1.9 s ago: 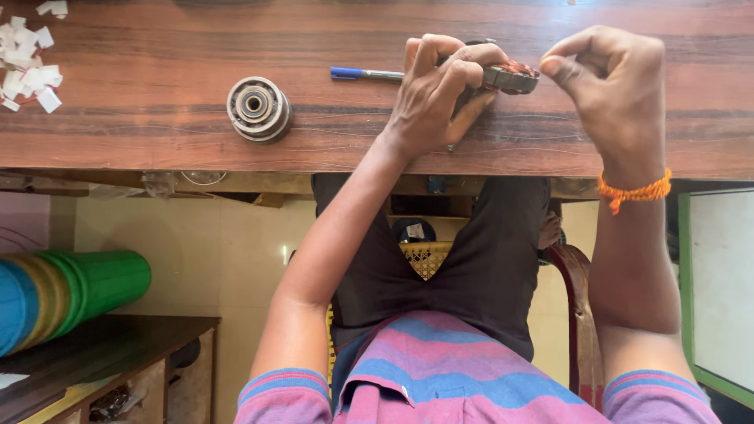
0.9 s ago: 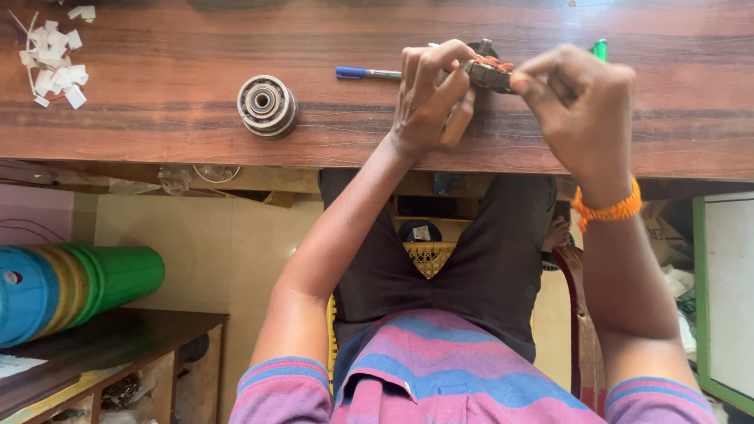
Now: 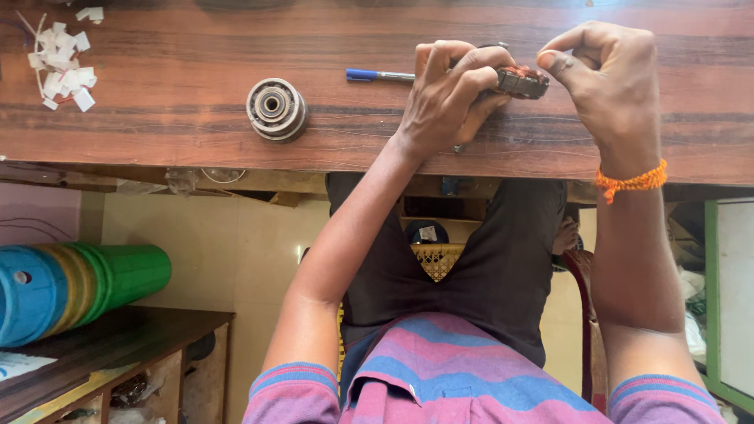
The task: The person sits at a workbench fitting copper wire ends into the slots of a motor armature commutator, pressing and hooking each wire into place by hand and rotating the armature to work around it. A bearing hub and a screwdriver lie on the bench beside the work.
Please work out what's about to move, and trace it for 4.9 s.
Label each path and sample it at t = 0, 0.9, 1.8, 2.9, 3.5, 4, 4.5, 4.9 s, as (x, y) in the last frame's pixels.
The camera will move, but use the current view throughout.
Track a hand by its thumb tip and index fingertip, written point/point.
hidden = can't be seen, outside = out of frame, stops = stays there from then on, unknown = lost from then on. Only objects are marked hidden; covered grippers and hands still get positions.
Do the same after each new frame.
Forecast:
left hand: (514, 102)/(498, 79) (508, 98)/(486, 103) (506, 97)/(490, 88) (485, 92)/(472, 95) (508, 96)/(488, 89) (516, 109)/(516, 102) (484, 99)/(479, 95) (476, 94)/(469, 94)
right hand: (546, 54)/(545, 57) (552, 105)/(558, 111) (554, 61)/(559, 57) (514, 62)/(517, 62) (541, 68)/(544, 64) (511, 123)/(510, 114) (525, 66)/(529, 67) (505, 43)/(500, 40)

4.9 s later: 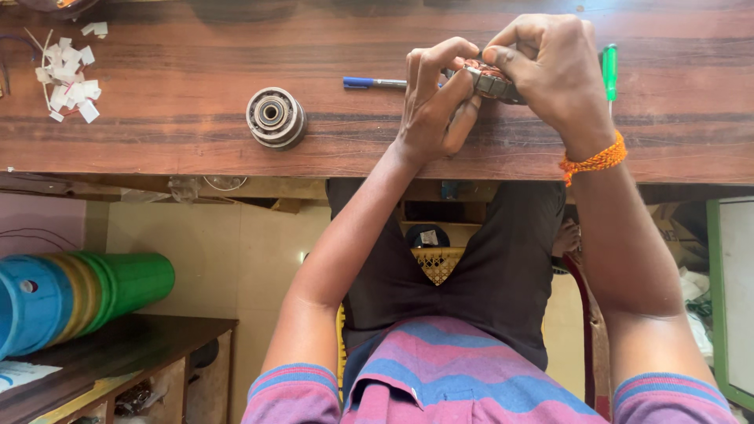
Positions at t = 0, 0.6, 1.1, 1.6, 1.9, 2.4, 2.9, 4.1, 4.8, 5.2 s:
left hand: (471, 99)/(464, 99) (505, 102)/(481, 93) (503, 111)/(512, 102) (475, 96)/(468, 99) (472, 97)/(469, 95) (497, 104)/(481, 87) (502, 102)/(488, 87) (503, 105)/(498, 103) (485, 97)/(479, 96) (499, 99)/(469, 100)
right hand: (497, 49)/(493, 46) (519, 93)/(524, 92) (500, 123)/(496, 117) (515, 97)/(519, 96) (495, 57)/(498, 59) (508, 52)/(506, 49) (519, 87)/(526, 88) (537, 125)/(538, 122) (501, 46)/(496, 47) (535, 73)/(538, 65)

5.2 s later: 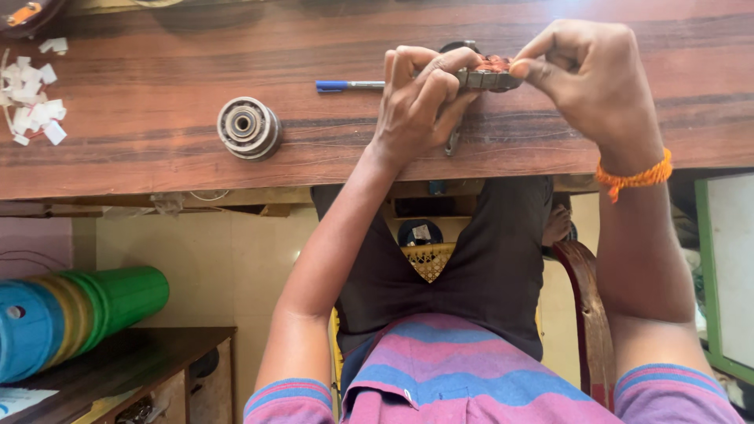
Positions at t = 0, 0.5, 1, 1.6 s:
left hand: (478, 94)/(447, 97) (476, 104)/(486, 97) (472, 98)/(458, 104) (455, 93)/(449, 88)
right hand: (512, 66)/(515, 57) (488, 110)/(490, 114) (520, 97)/(526, 99) (476, 37)/(472, 43)

